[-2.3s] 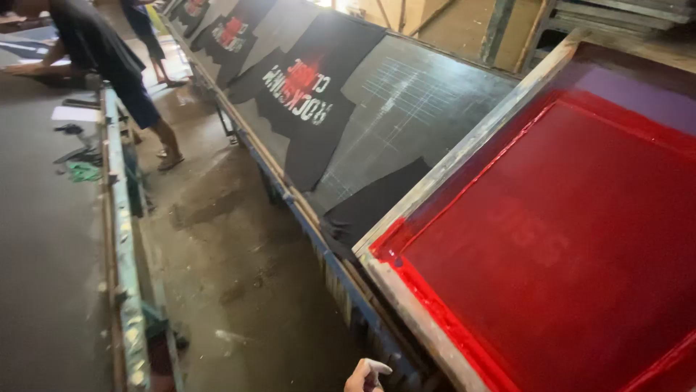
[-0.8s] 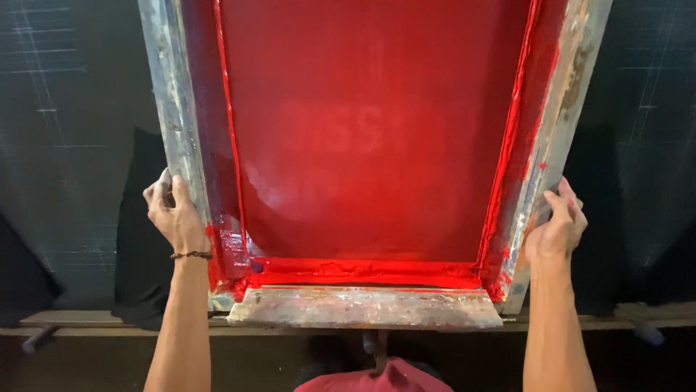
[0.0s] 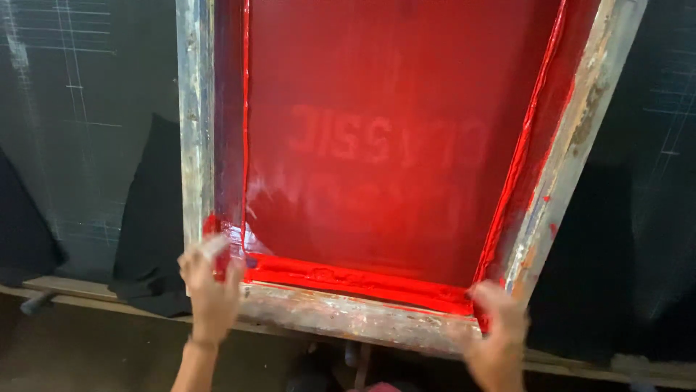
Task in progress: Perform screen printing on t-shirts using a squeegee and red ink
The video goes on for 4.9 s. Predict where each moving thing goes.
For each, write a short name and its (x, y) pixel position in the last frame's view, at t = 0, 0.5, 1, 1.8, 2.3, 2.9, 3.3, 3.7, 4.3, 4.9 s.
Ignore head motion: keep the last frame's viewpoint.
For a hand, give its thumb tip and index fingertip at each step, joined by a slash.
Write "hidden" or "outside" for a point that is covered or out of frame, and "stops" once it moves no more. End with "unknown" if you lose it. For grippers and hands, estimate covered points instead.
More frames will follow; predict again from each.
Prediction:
paint-stained wooden squeegee: (353, 320) (346, 303) (347, 278) (358, 279) (355, 285) (354, 279) (354, 280) (351, 277) outside outside
left hand: (234, 260)/(229, 242) (258, 300)/(253, 285) (259, 281)/(254, 260) (268, 275)/(263, 256) (267, 283)/(259, 269) (273, 277)/(265, 257) (271, 275)/(264, 256) (273, 273)/(265, 248) outside outside
right hand: (453, 321)/(474, 292) (441, 334)/(433, 308) (422, 300)/(449, 291) (431, 306)/(463, 295) (440, 302)/(461, 300) (428, 302)/(456, 294) (425, 304)/(454, 297) (426, 295)/(450, 292) outside outside

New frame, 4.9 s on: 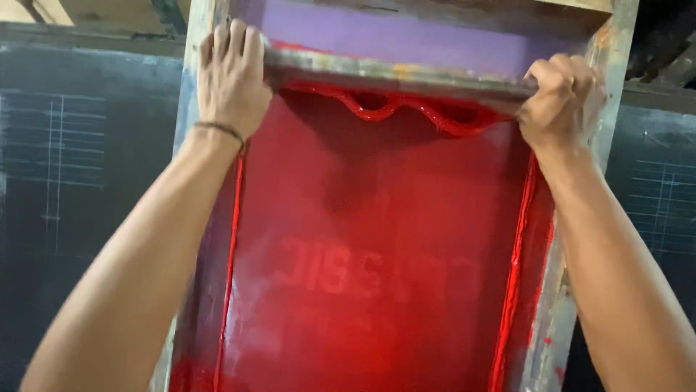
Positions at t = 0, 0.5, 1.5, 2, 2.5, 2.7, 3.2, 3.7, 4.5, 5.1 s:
paint-stained wooden squeegee: (394, 81) (383, 168) (355, 355) outside outside outside outside (384, 109) (388, 56) (382, 95)
left hand: (246, 74)/(255, 51) (232, 163)/(247, 150) (220, 346)/(232, 335) outside outside outside outside/(239, 373) (263, 116)/(244, 84) (253, 62)/(243, 34) (266, 107)/(245, 79)
right hand: (481, 88)/(535, 97) (464, 186)/(523, 185) (475, 356)/(482, 372) outside outside outside outside (481, 132)/(523, 127) (526, 54)/(530, 72) (509, 89)/(515, 111)

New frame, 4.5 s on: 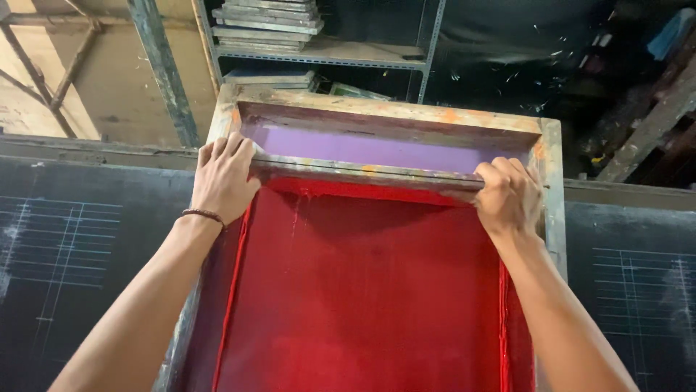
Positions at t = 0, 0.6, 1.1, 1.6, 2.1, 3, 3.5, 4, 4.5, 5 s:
paint-stained wooden squeegee: (368, 175) (363, 210) (356, 293) (344, 386) outside outside outside outside (358, 316) (366, 206)
left hand: (255, 181)/(249, 161) (264, 217)/(247, 198) (251, 296)/(233, 284) (205, 391)/(211, 376) outside outside outside outside (251, 315)/(244, 282) (264, 208)/(250, 189)
right hand: (481, 173)/(486, 186) (468, 204)/(477, 222) (437, 303)/(480, 304) (459, 379)/outside outside outside outside outside (455, 343)/(480, 336) (487, 203)/(483, 221)

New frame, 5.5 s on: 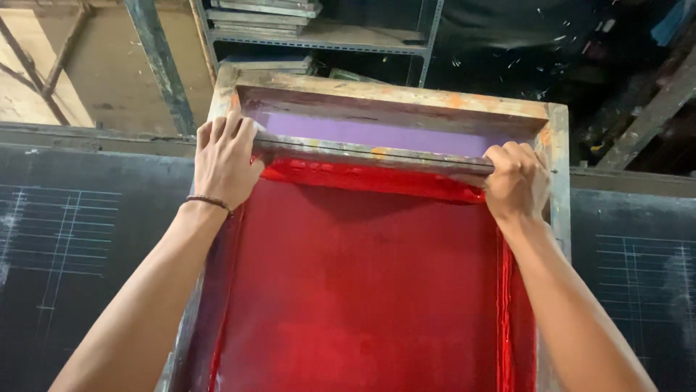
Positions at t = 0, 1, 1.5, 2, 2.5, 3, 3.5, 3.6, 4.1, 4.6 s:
paint-stained wooden squeegee: (372, 158) (366, 237) (359, 295) (351, 364) outside outside outside outside outside outside
left hand: (256, 162)/(250, 138) (271, 236)/(245, 225) (232, 300)/(233, 291) (209, 376)/(220, 362) outside outside outside outside outside outside
right hand: (488, 158)/(494, 168) (445, 251)/(486, 248) (473, 299)/(482, 308) (484, 369)/(484, 380) outside outside outside outside outside outside

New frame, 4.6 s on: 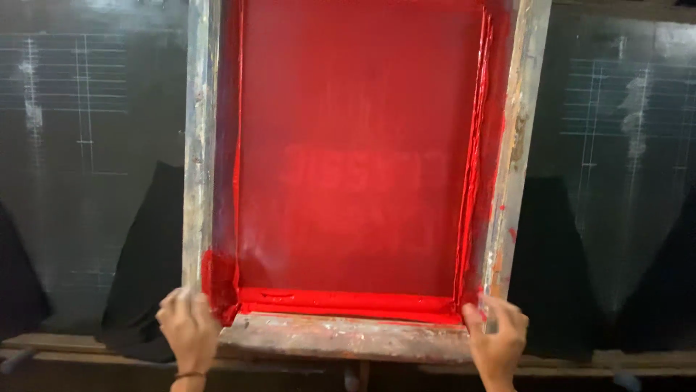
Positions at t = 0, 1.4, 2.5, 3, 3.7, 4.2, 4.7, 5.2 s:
wooden screen printing frame with red-inked mesh: (357, 152) (356, 146) (380, 144) (378, 145) (380, 141) (362, 147) (362, 160) (358, 177)
paint-stained wooden squeegee: (348, 338) (345, 322) (304, 317) (302, 316) (336, 318) (346, 322) (350, 332) (352, 328)
left hand: (199, 299)/(190, 289) (184, 256)/(185, 252) (187, 264)/(192, 252) (185, 263)/(192, 251) (188, 263)/(193, 252) (179, 260)/(189, 244) stops
right hand: (470, 308)/(482, 296) (524, 280)/(516, 271) unknown

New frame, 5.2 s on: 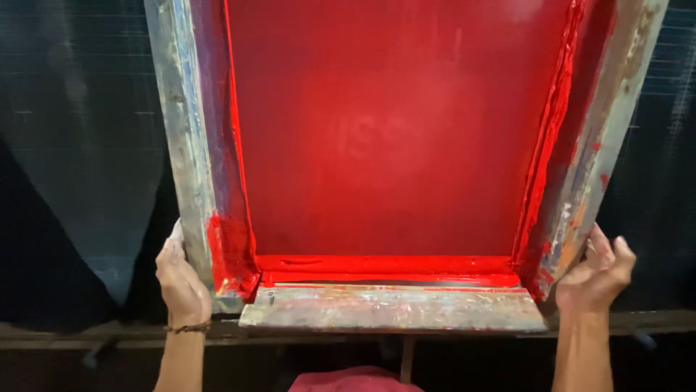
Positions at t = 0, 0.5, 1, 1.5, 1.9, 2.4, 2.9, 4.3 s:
wooden screen printing frame with red-inked mesh: (391, 122) (389, 116) (398, 95) (395, 109) (394, 107) (396, 92) (366, 72) hidden
paint-stained wooden squeegee: (391, 308) (390, 321) (394, 313) (392, 317) (393, 311) (390, 316) (361, 321) hidden
left hand: (168, 244)/(185, 216) (161, 260)/(181, 234) (170, 251)/(183, 235) (161, 174)/(169, 163) (163, 155)/(173, 146) (171, 179)/(163, 160) (103, 329)/(112, 307) outside
right hand: (619, 241)/(585, 215) (608, 254)/(585, 247) (598, 250)/(584, 225) (630, 179)/(613, 163) (627, 155)/(614, 136) (604, 182)/(609, 164) (331, 287)/(321, 283) outside

